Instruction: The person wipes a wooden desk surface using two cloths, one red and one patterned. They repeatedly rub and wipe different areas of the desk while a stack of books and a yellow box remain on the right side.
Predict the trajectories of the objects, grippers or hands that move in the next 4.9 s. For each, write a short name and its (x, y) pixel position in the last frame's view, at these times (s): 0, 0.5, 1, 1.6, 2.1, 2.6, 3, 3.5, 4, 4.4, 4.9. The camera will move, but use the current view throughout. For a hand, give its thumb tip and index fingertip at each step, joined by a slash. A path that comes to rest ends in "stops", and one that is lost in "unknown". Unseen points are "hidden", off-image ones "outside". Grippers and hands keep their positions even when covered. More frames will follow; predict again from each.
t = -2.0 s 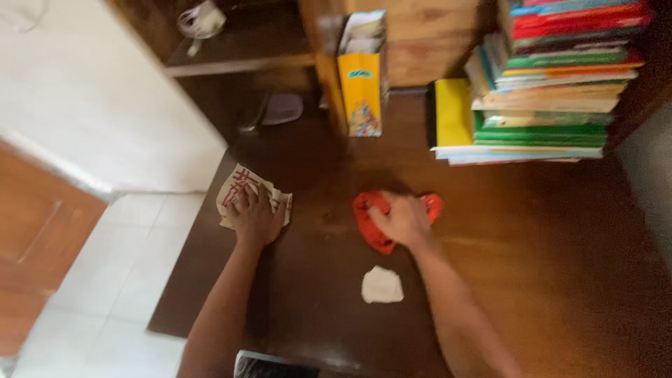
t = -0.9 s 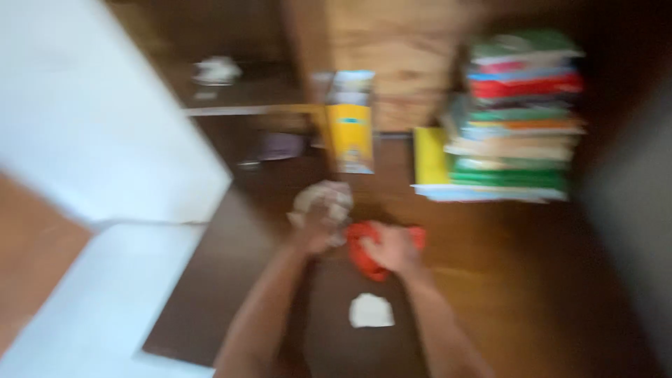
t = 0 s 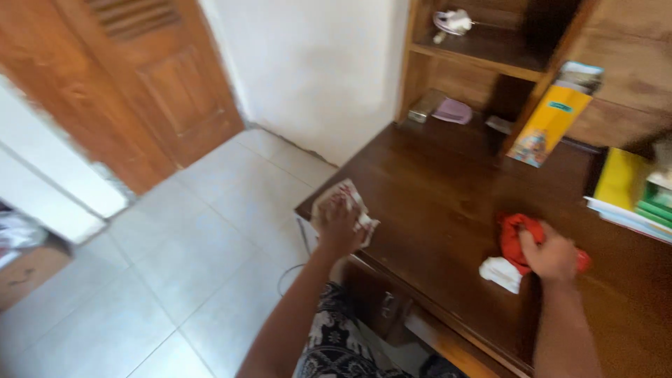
cream cloth with red pattern: (343, 213) (357, 194) (387, 176) (461, 149) (479, 155) (459, 201) (412, 220) (360, 186) (392, 161) (467, 153) (488, 149)
red cloth: (527, 242) (519, 233) (515, 221) (520, 216) (521, 215) (507, 215) (499, 225) (496, 223) (492, 216) (496, 217) (502, 212)
left hand: (367, 227)/(358, 204) (382, 200)/(363, 182) (418, 183)/(392, 167) (484, 166)/(473, 143) (490, 171)/(488, 163) (482, 225)/(480, 194) (444, 234)/(424, 207) (391, 201)/(357, 176) (418, 178)/(394, 154) (485, 180)/(469, 148) (515, 172)/(499, 149)
right hand: (525, 231)/(538, 222) (512, 222)/(528, 216) (510, 205)/(524, 205) (516, 200)/(525, 201) (516, 200)/(526, 202) (500, 203)/(514, 202) (490, 212)/(504, 206) (488, 210)/(499, 203) (485, 208)/(496, 199) (488, 209)/(498, 201) (497, 205)/(507, 205)

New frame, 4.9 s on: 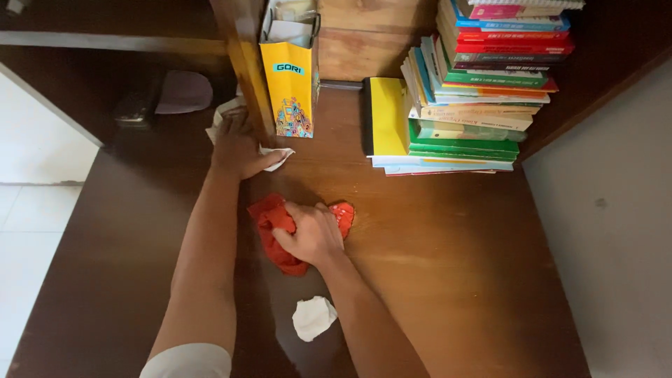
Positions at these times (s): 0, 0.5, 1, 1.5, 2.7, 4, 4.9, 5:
cream cloth with red pattern: (244, 134) (230, 221) outside (47, 355) (240, 148) (102, 361) (239, 164) (247, 158)
red cloth: (286, 232) (287, 238) (293, 242) (289, 247) (290, 233) (310, 238) (313, 204) (315, 205)
left hand: (286, 154)/(259, 124) (265, 247)/(254, 219) outside (123, 327)/(54, 325) (287, 156)/(248, 129) (156, 353)/(113, 329) (278, 175)/(255, 151) (283, 163)/(255, 145)
right hand: (277, 228)/(288, 219) (272, 231)/(282, 206) (281, 233)/(288, 213) (284, 236)/(287, 227) (285, 218)/(289, 208) (304, 224)/(310, 221) (314, 189)/(313, 185) (316, 186)/(316, 184)

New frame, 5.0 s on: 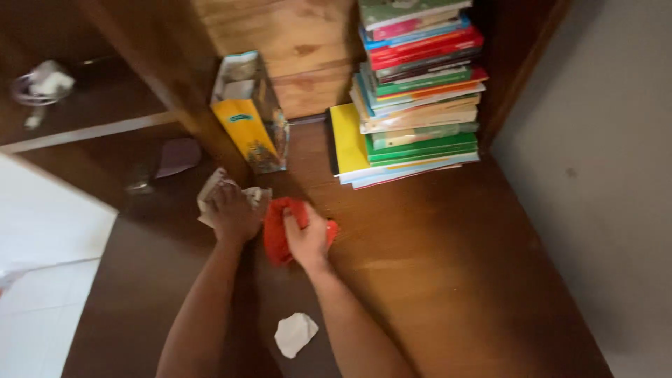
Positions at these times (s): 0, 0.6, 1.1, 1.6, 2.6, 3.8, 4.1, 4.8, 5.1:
cream cloth with red pattern: (230, 201) (229, 192) (224, 301) outside (216, 207) (206, 362) outside (82, 363) (133, 286)
red cloth: (288, 229) (287, 230) (296, 225) (291, 247) (281, 239) (281, 256) (274, 264) (271, 266) (263, 267)
left hand: (261, 199)/(237, 189) (264, 185)/(240, 186) (259, 305)/(231, 283) outside (253, 215)/(223, 193) (250, 355)/(219, 340) outside (135, 336)/(85, 339) (181, 272)/(133, 270)
right hand: (285, 213)/(285, 211) (284, 215)/(285, 213) (290, 210)/(293, 207) (284, 232)/(292, 238) (275, 223)/(278, 219) (272, 239)/(273, 234) (267, 251)/(270, 251) (257, 257)/(269, 242) (249, 258)/(261, 238)

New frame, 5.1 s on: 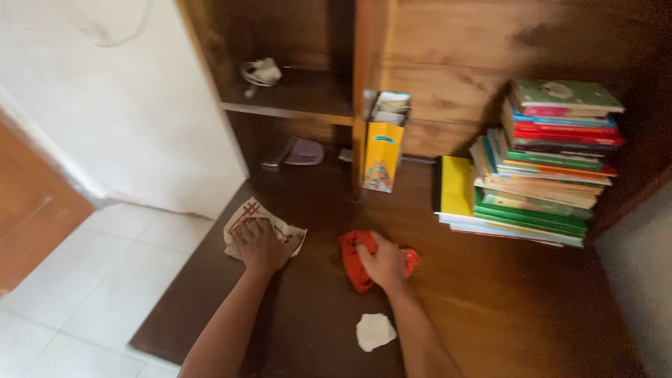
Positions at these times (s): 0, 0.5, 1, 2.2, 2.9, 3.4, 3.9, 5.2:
cream cloth with red pattern: (260, 231) (343, 195) (324, 259) (245, 242) (339, 199) (328, 248) (229, 334) (267, 200)
left hand: (300, 236)/(262, 220) (379, 208)/(343, 183) (351, 280)/(343, 247) (285, 249)/(252, 228) (371, 218)/(346, 186) (362, 286)/(347, 241) (277, 348)/(247, 315) (296, 192)/(266, 187)
right hand: (359, 245)/(369, 234) (364, 240)/(368, 234) (364, 243)/(375, 238) (358, 251)/(370, 239) (361, 245)/(366, 237) (369, 244)/(372, 240) (373, 249)/(375, 252) (356, 249)/(363, 242)

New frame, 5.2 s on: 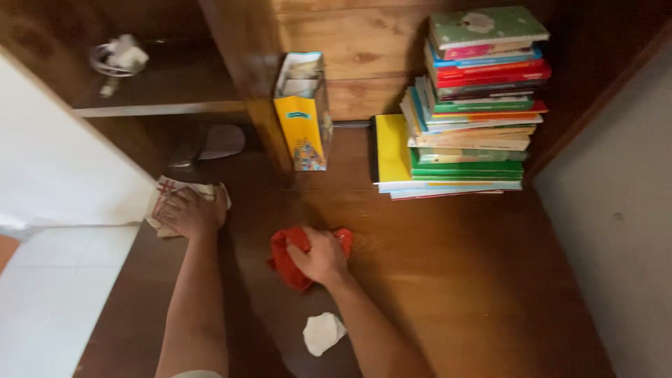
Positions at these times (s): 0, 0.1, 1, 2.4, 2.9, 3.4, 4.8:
cream cloth with red pattern: (186, 206) (195, 198) (258, 276) (206, 220) (228, 185) (218, 178) (225, 185)
left hand: (218, 190)/(181, 191) (220, 183)/(190, 182) (290, 291)/(279, 271) (243, 226)/(222, 204) (259, 191)/(242, 169) (250, 177)/(227, 159) (250, 164)/(229, 159)
right hand: (288, 246)/(297, 233) (288, 244)/(297, 234) (297, 237)/(299, 232) (279, 240)/(284, 240) stops

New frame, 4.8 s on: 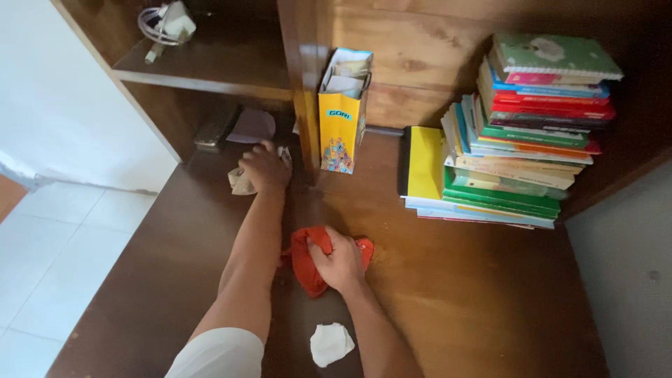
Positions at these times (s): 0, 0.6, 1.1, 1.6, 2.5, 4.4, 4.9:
cream cloth with red pattern: (255, 172) (255, 168) (253, 209) outside (241, 253) (219, 294) (226, 267)
red cloth: (317, 258) (314, 258) (317, 247) (316, 257) (318, 261) (458, 262) outside
left hand: (284, 155)/(263, 146) (284, 150)/(263, 140) (287, 226)/(264, 196) outside/(75, 353) (282, 270)/(264, 232) (259, 307)/(250, 271) (267, 285)/(257, 252)
right hand: (314, 244)/(314, 241) (315, 244)/(315, 240) (314, 234)/(327, 220) (309, 247)/(318, 231) (311, 248)/(316, 234) (462, 267)/(490, 257) outside

